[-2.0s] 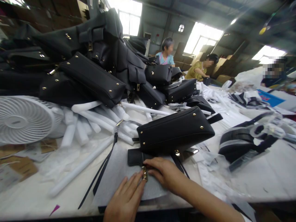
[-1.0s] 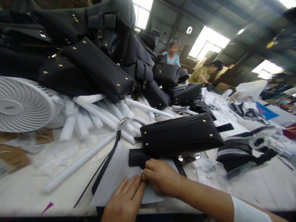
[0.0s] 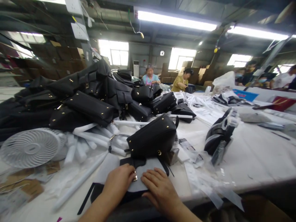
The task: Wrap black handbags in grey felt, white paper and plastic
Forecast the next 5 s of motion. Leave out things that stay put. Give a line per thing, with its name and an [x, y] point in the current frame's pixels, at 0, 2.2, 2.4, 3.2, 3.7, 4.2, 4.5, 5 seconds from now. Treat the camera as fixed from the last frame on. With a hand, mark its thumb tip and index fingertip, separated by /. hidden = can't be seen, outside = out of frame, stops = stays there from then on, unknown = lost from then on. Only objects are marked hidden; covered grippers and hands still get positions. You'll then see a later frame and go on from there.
black handbag with grey felt: [132, 177] hidden [128, 171] [131, 176] [131, 176] [133, 173] stops
right hand: [142, 195]/[140, 179] [134, 125]/[131, 125] [139, 170]/[135, 158] [153, 185]/[144, 177] [153, 188]/[150, 166] [154, 188]/[161, 157] [156, 183]/[145, 174] [154, 187]/[147, 175]

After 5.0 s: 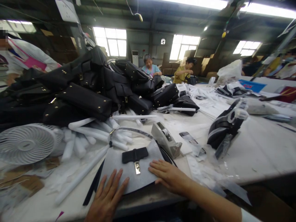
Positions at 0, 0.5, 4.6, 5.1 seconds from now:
right hand: [156, 182]/[148, 170] [159, 175]/[151, 166] [124, 114]/[125, 112] [127, 105]/[129, 103]

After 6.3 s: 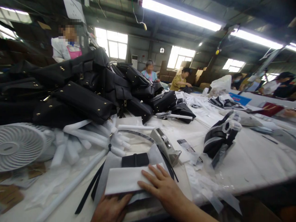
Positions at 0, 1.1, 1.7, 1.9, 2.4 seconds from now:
right hand: [152, 189]/[139, 182] [152, 190]/[140, 183] [158, 191]/[149, 180] [161, 192]/[154, 178] [175, 188]/[175, 174]

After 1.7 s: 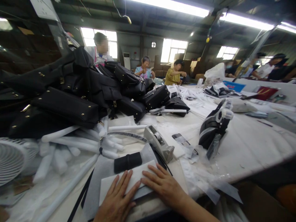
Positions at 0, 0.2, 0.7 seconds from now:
left hand: [131, 196]/[138, 182] [124, 195]/[138, 183] [126, 193]/[137, 182]
right hand: [152, 190]/[141, 181] [153, 191]/[146, 179] [167, 186]/[169, 171]

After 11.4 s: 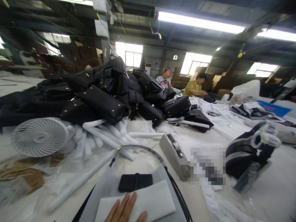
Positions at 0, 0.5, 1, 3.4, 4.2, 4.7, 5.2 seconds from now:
folded white paper sheet: hidden hidden [131, 209] [144, 206] [143, 206] [132, 205] [131, 204]

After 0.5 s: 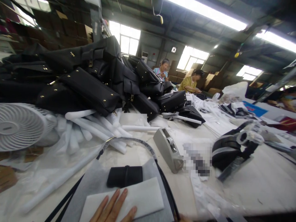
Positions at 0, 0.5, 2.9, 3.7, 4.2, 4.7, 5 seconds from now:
folded white paper sheet: hidden [122, 206] [136, 202] [135, 202] [124, 202] stops

